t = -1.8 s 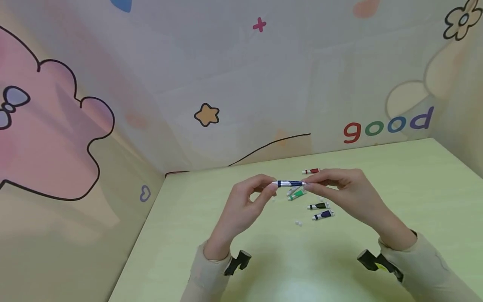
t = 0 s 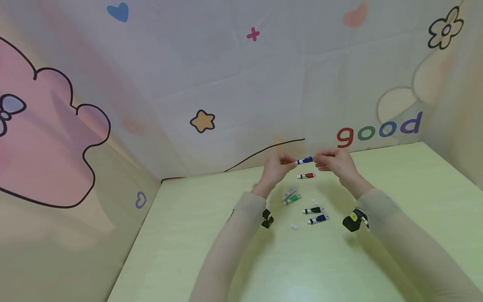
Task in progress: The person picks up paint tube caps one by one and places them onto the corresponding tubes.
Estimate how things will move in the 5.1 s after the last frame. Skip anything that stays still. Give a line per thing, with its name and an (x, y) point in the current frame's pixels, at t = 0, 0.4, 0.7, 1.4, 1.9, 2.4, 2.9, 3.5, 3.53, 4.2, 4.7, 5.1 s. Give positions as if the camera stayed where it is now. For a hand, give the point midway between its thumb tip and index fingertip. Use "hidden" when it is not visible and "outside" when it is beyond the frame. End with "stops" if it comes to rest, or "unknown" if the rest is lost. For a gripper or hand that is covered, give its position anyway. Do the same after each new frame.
dark blue paint tube: (305, 160) (306, 169) (309, 173) (309, 180) stops
left hand: (295, 163) (297, 170) (299, 173) (298, 179) (298, 179) (299, 178) (298, 178) (278, 169) (276, 170) (259, 187) (260, 189) (256, 190)
right hand: (311, 156) (314, 165) (316, 169) (315, 176) (315, 176) (316, 177) (316, 177) (320, 172) (320, 171) (301, 183) (279, 188) (272, 193)

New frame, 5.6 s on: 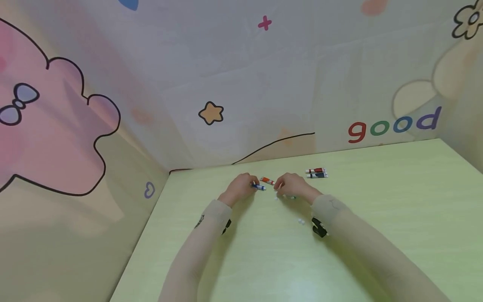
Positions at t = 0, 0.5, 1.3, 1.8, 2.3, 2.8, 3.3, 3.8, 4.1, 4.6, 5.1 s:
bright blue paint tube: (259, 187) (258, 187) (254, 172) (257, 148) (265, 160) (271, 170) (272, 173) (275, 179) (275, 180) (279, 181) (281, 183)
small white tube cap: (277, 193) (275, 192) (296, 167) (310, 145) (300, 157) (293, 167) (293, 170) (292, 176) (294, 176) (297, 178) (300, 180)
left hand: (259, 185) (259, 185) (255, 172) (255, 150) (263, 161) (269, 170) (271, 172) (272, 178) (275, 179) (278, 181) (280, 182)
right hand: (276, 189) (274, 190) (294, 165) (307, 147) (301, 157) (294, 167) (293, 171) (293, 176) (293, 177) (296, 179) (298, 180)

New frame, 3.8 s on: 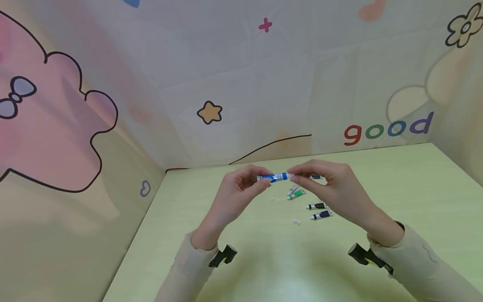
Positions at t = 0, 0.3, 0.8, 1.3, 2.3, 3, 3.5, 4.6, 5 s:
bright blue paint tube: (274, 178) (275, 179) (278, 181) (280, 182) (280, 186) (287, 182) (287, 184) (289, 184) (291, 180)
small white tube cap: (291, 175) (292, 176) (295, 178) (298, 180) (296, 184) (304, 182) (305, 182) (306, 181) (308, 178)
left hand: (271, 177) (273, 179) (276, 181) (278, 182) (279, 185) (279, 186) (281, 187) (281, 185) (284, 182)
right hand: (291, 176) (291, 177) (294, 179) (296, 180) (293, 184) (302, 184) (303, 182) stops

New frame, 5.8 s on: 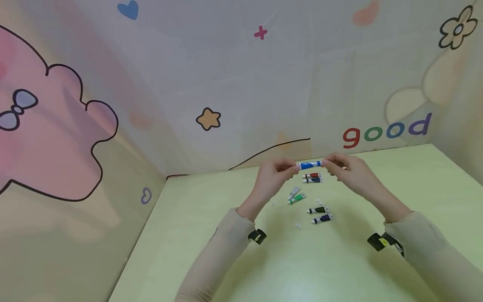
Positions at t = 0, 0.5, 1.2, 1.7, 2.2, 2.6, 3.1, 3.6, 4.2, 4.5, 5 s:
bright blue paint tube: (309, 165) (315, 168) (313, 181) (314, 184) stops
small white tube cap: (323, 163) (328, 167) (324, 180) (324, 184) (324, 184) (324, 184) (323, 185) (324, 185) (324, 184) hidden hidden
left hand: (298, 166) (303, 170) (303, 179) (305, 182) (304, 183) (303, 184) (302, 185) (302, 182) (284, 177) (272, 185) (275, 200)
right hand: (319, 163) (323, 165) (322, 178) (323, 183) (324, 184) (324, 184) (324, 184) (325, 184) (326, 178) (316, 180) (296, 184)

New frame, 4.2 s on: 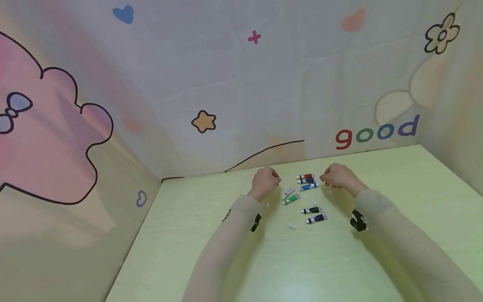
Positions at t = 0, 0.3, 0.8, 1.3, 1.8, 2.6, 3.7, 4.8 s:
white paint tube: (288, 194) (288, 194) (288, 194) (288, 194) (286, 195) (287, 191) (293, 169) (289, 183)
small white tube cap: (269, 204) (269, 204) (269, 204) (269, 205) (269, 205) (268, 196) (265, 172) (271, 182)
left hand: (279, 178) (267, 186) (270, 200) (270, 203) (271, 203) (270, 195) (267, 172) (273, 182)
right hand: (319, 178) (310, 181) (291, 185) (286, 187) (285, 191) (287, 189) (293, 172) (287, 185)

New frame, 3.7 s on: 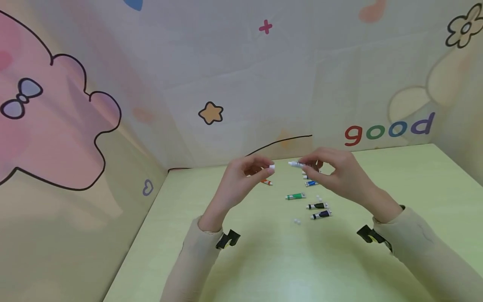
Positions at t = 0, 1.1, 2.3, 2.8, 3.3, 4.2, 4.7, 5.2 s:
white paint tube: (300, 165) (296, 179) (297, 183) (299, 184) (299, 187) (295, 188) (296, 188) (296, 185)
small white tube cap: (272, 167) (278, 177) (281, 182) (287, 183) (288, 187) (283, 188) (286, 189) (279, 185)
left hand: (274, 167) (280, 178) (280, 182) (286, 183) (287, 188) (286, 190) (288, 190) (282, 187)
right hand: (301, 168) (294, 181) (296, 185) (295, 186) (294, 184) (297, 189) (299, 186) (301, 186)

